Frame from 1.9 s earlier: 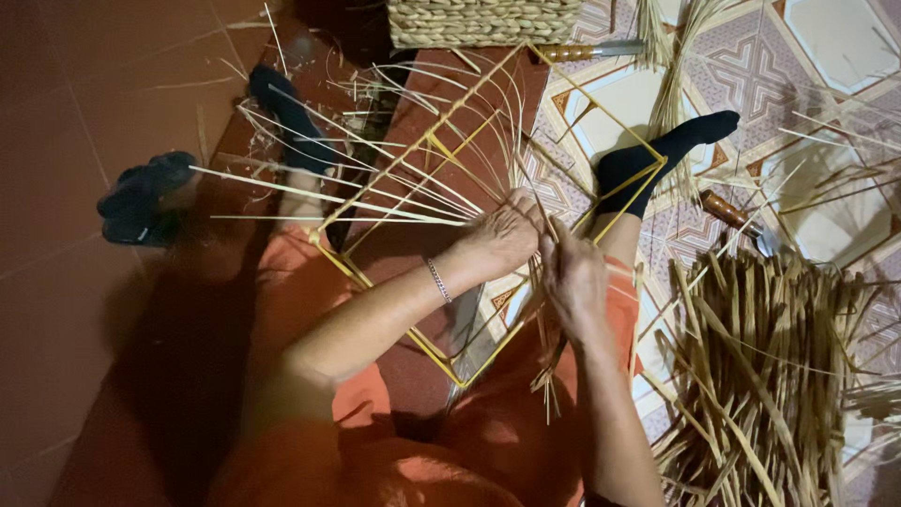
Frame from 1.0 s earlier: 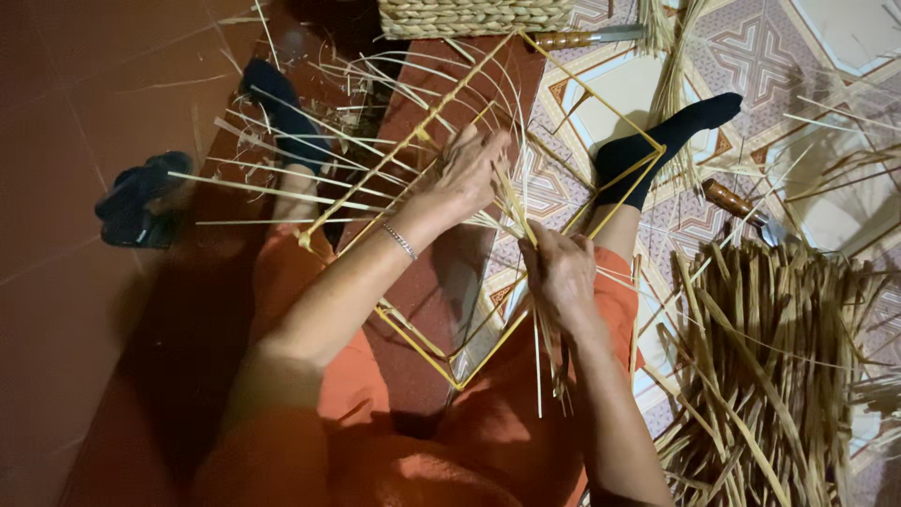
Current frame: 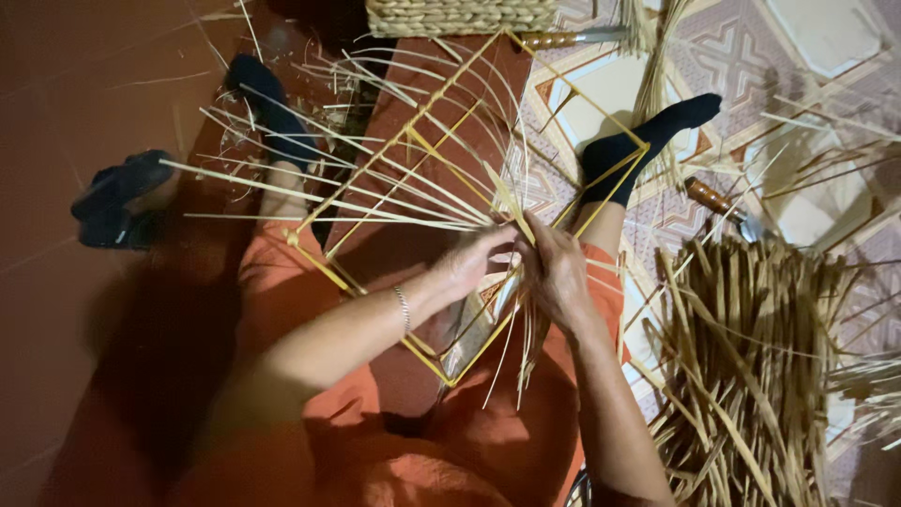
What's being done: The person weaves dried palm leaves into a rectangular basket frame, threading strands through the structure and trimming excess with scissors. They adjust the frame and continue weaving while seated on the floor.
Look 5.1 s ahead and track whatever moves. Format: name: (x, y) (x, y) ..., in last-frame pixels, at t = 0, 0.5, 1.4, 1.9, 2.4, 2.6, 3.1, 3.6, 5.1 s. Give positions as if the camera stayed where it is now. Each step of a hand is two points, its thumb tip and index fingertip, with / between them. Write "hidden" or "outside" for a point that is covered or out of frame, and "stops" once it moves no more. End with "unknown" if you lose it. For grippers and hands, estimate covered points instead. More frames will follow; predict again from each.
dried palm leaf strip: (531, 246) (591, 213) (568, 173) (573, 200) (535, 246) (538, 242) (773, 287) (576, 231) (595, 231)
left hand: (517, 231)/(519, 227) (531, 218)/(541, 222) (540, 237)/(546, 237) (540, 229)/(545, 227) (546, 224)/(541, 233) (544, 228)/(538, 235) (545, 235)/(548, 235) (547, 235)/(545, 243) (540, 220)/(541, 238)
right hand: (521, 245)/(530, 211) (574, 201)/(563, 197) (540, 142)/(534, 162) (522, 179)/(533, 181) (535, 258)/(541, 239) (544, 253)/(542, 242) (828, 255)/(794, 245) (580, 205)/(574, 205) (571, 223)/(567, 226)

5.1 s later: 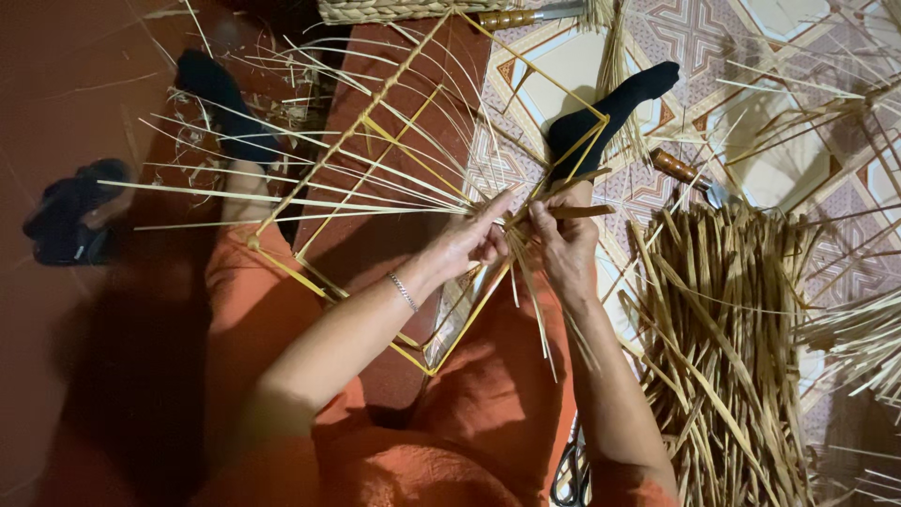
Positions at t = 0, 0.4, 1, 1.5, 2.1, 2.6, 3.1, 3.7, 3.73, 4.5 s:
yellow rectangular basket frame with thin ribs: (431, 186) (432, 181) (442, 194) (440, 194) (441, 198) (442, 207) (440, 206) (440, 201) (439, 201) (430, 184)
dried palm leaf strip: (560, 211) (560, 208) (534, 192) (529, 191) (524, 217) (525, 225) (527, 222) (525, 215) (525, 215) (509, 241)
left hand: (505, 204)/(509, 222) (505, 229)/(505, 215) (524, 212)/(523, 206) (514, 224)/(511, 211) (509, 224)/(515, 196) (517, 229)/(520, 202) (526, 245)/(516, 238) (519, 240)/(513, 245) (518, 242)/(513, 247) (459, 316)/(457, 294)
right hand: (535, 205)/(531, 209) (536, 202)/(534, 207) (534, 224)/(534, 210) (519, 209)/(527, 193) (526, 229)/(528, 212) (537, 228)/(545, 217) (538, 222)/(543, 210) (520, 173)/(535, 175) (520, 172)/(536, 175) (575, 169)/(580, 174)

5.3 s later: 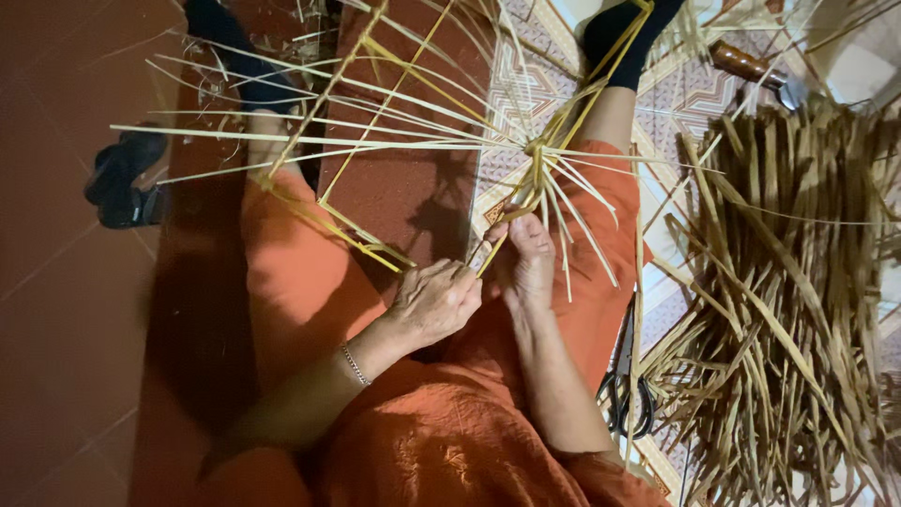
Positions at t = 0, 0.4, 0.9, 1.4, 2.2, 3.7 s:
yellow rectangular basket frame with thin ribs: (450, 113) (446, 87) (444, 84) (453, 90) (461, 82) (462, 63)
dried palm leaf strip: (535, 180) (533, 139) (499, 119) stops
left hand: (478, 284)/(469, 282) (481, 268)/(471, 256) (482, 262)/(462, 221) (434, 226)/(435, 229) (471, 222)/(470, 224) (503, 231)/(502, 228)
right hand: (518, 218)/(509, 220) (519, 179)/(511, 186) (515, 203)/(504, 214) (573, 192)/(543, 194) (568, 203)/(546, 227) (530, 207)/(529, 205)

